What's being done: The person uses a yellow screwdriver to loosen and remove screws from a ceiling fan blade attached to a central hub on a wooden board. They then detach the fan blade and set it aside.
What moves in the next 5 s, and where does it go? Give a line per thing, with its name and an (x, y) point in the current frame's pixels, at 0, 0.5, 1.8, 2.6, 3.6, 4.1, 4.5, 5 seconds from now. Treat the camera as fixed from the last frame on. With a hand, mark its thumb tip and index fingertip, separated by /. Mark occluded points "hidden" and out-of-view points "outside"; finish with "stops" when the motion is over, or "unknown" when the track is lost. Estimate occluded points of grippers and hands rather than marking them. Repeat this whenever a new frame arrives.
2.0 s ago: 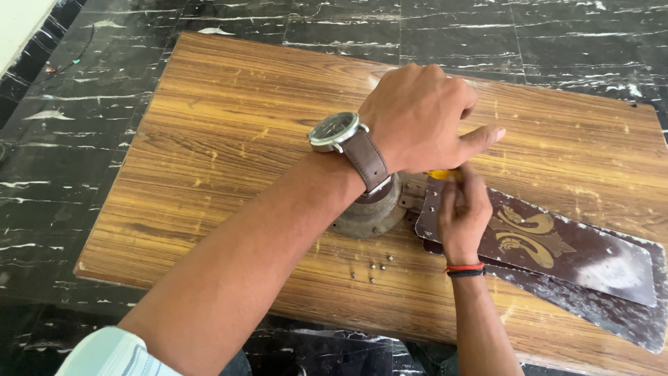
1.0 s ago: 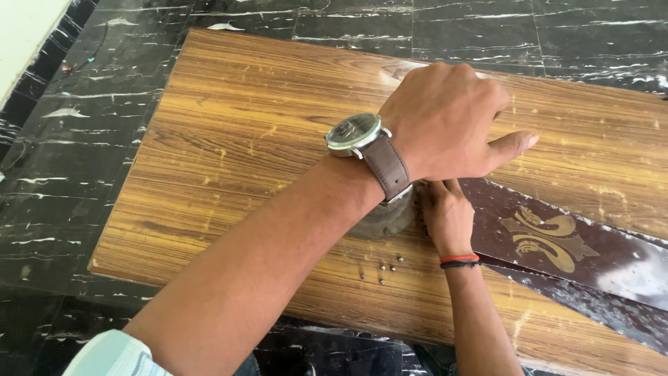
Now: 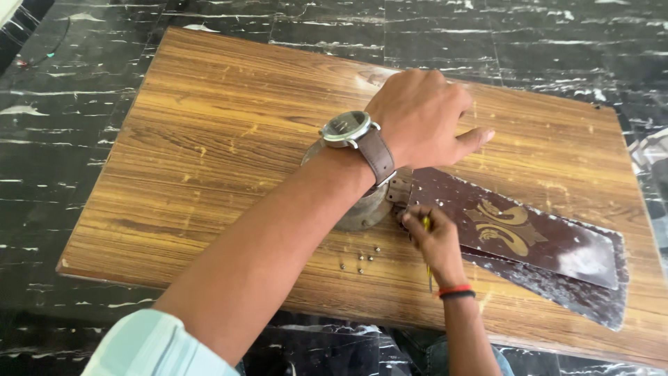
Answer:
yellow screwdriver: (427, 240) hidden (428, 293) (444, 295) (426, 299) (426, 313) (422, 294) (435, 320)
brown fan blade with gold motif: (506, 228) (506, 228) (519, 234) (537, 242) (539, 255) stops
left hand: (489, 134)/(435, 131) (490, 136)/(427, 138) (492, 133)/(427, 136) (457, 130)/(404, 139) (282, 219)/(280, 194) (319, 351)/(318, 338) (312, 368)/(306, 353) (299, 319)/(296, 307)
right hand: (406, 218)/(407, 214) (399, 262)/(402, 255) (423, 240)/(412, 253) (459, 246)/(446, 248) (464, 289)/(440, 282) (450, 300)/(439, 290) (445, 302)/(443, 289) (466, 278)/(453, 268)

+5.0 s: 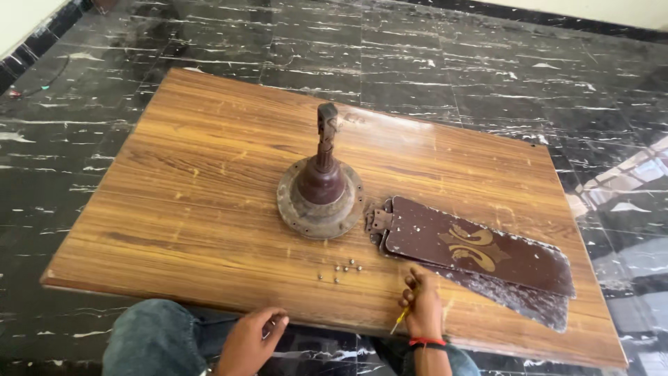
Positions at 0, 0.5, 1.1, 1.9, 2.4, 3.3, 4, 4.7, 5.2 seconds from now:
yellow screwdriver: (402, 315) (407, 303) (402, 295) hidden hidden (428, 288) (423, 253) (419, 259) (415, 274)
brown fan blade with gold motif: (475, 249) (472, 243) (468, 241) (502, 284) (503, 290) (464, 244) (460, 207) (448, 215) (450, 233)
ceiling fan hub with downrod: (322, 180) (322, 180) (322, 180) (322, 180) (322, 180) (323, 188) (327, 180) (333, 167) (330, 169)
left hand: (285, 320)/(280, 312) (332, 237)/(327, 230) (340, 298)/(335, 291) (416, 277)/(395, 235) (408, 280)/(400, 266) (345, 143)/(329, 161) (350, 134)/(342, 151) (380, 127)/(360, 133) (372, 125)/(356, 136)
right hand: (422, 274)/(411, 269) (416, 255)/(411, 263) (424, 251)/(415, 256) (447, 265)/(438, 258) (450, 270)/(438, 257) (464, 254)/(456, 258) (443, 213)/(439, 226) (441, 221)/(436, 232) (433, 237)/(428, 247)

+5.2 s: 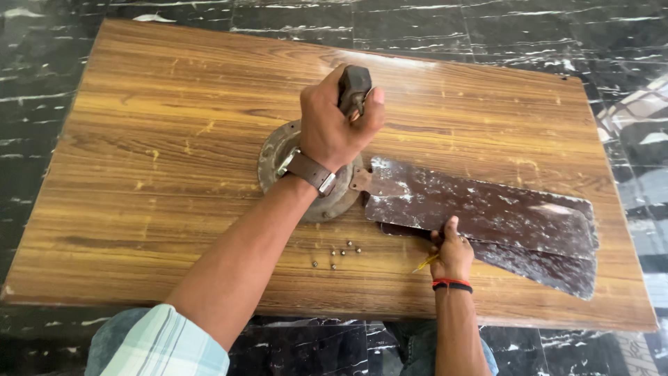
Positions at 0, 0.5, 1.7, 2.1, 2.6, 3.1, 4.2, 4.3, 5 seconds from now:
yellow screwdriver: (430, 259) (439, 237) (391, 217) (391, 219) (390, 219) (390, 219) (390, 220) (390, 220) (391, 207)
brown fan blade with gold motif: (477, 211) (474, 212) (475, 206) (473, 205) (475, 206) (474, 205) (473, 207) (473, 207) (472, 198)
left hand: (380, 92)/(358, 105) (403, 116)/(384, 116) (396, 110)/(373, 116) (393, 112)/(370, 118) (395, 115)/(374, 117) (390, 113)/(369, 119) (398, 116)/(378, 117) stops
right hand: (456, 217)/(448, 227) (420, 220)/(424, 235) (365, 224)/(380, 188) (365, 223)/(380, 189) (365, 223)/(380, 189) (365, 223)/(380, 189) (365, 224)/(380, 189) (364, 223)/(381, 188) (360, 249)/(359, 242)

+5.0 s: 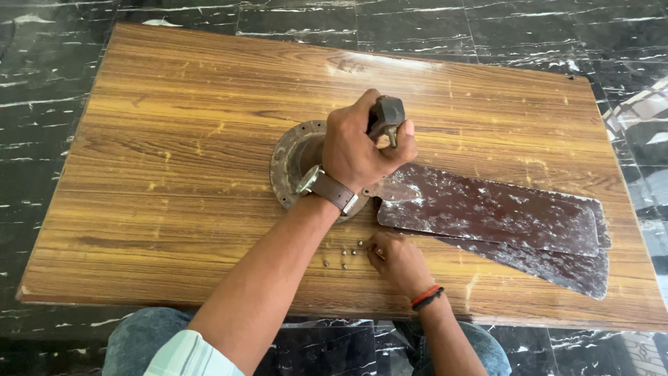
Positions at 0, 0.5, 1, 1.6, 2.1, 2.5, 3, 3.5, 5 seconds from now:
yellow screwdriver: (402, 210) (402, 200) hidden hidden hidden hidden hidden hidden (396, 183)
small metal screw: (368, 249) (376, 192) hidden hidden hidden hidden hidden hidden hidden
left hand: (415, 124)/(393, 124) (421, 123)/(399, 119) (427, 132)/(402, 122) (426, 132)/(401, 125) (425, 131)/(400, 125) (418, 122)/(393, 123) (416, 121)/(392, 124) (418, 123)/(394, 124) (426, 126)/(398, 120)
right hand: (370, 252)/(369, 245) (382, 195)/(379, 190) (385, 201)/(380, 190) (382, 197)/(383, 193) (377, 194)/(384, 193) (381, 193)/(383, 184) (376, 192)/(384, 186) (376, 193)/(383, 187) (398, 182)/(407, 168)

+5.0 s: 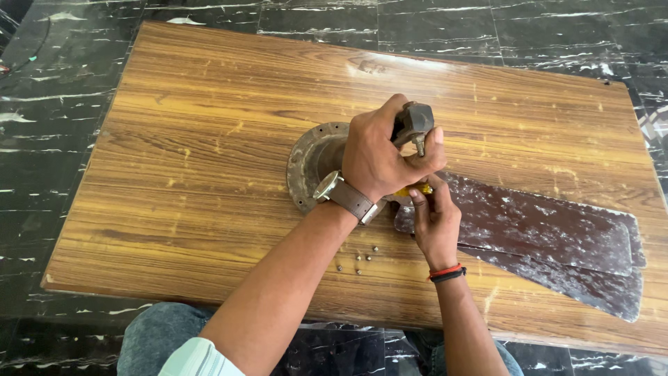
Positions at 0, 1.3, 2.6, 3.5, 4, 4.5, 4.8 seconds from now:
yellow screwdriver: (411, 191) hidden (397, 197) (394, 187) (434, 189) (388, 247) (426, 218)
small metal screw: (375, 249) (375, 249) (375, 249) (375, 249) (375, 249) (373, 248) (400, 211)
left hand: (447, 137)/(417, 130) (448, 146)/(421, 139) (435, 130)/(410, 125) (432, 121)/(410, 122) (434, 126)/(414, 120) (440, 123)/(418, 116) (443, 125)/(424, 116)
right hand: (413, 190)/(422, 176) (405, 198)/(410, 183) (398, 192)/(408, 168) (399, 193)/(401, 181) (423, 192)/(418, 180) (376, 248)/(375, 242) (405, 214)/(404, 211)

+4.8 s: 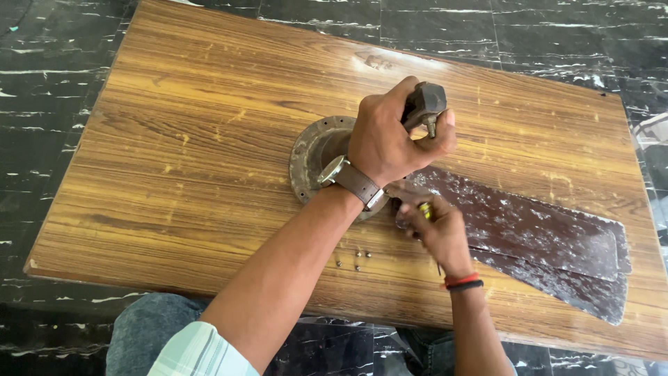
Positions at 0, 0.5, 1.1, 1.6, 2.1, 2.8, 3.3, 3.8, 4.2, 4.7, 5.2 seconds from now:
yellow screwdriver: (427, 214) (425, 180) hidden hidden hidden hidden hidden hidden (424, 196) (444, 181) (433, 173)
right hand: (406, 210)/(404, 206) (411, 174)/(411, 174) (404, 180)/(408, 176) (403, 182)/(401, 174) (397, 181)/(408, 180) (399, 182)/(409, 179) (396, 182)/(407, 181) (398, 179)/(409, 175) (440, 161)/(437, 149) (448, 176)/(456, 159) (430, 173)/(438, 161)

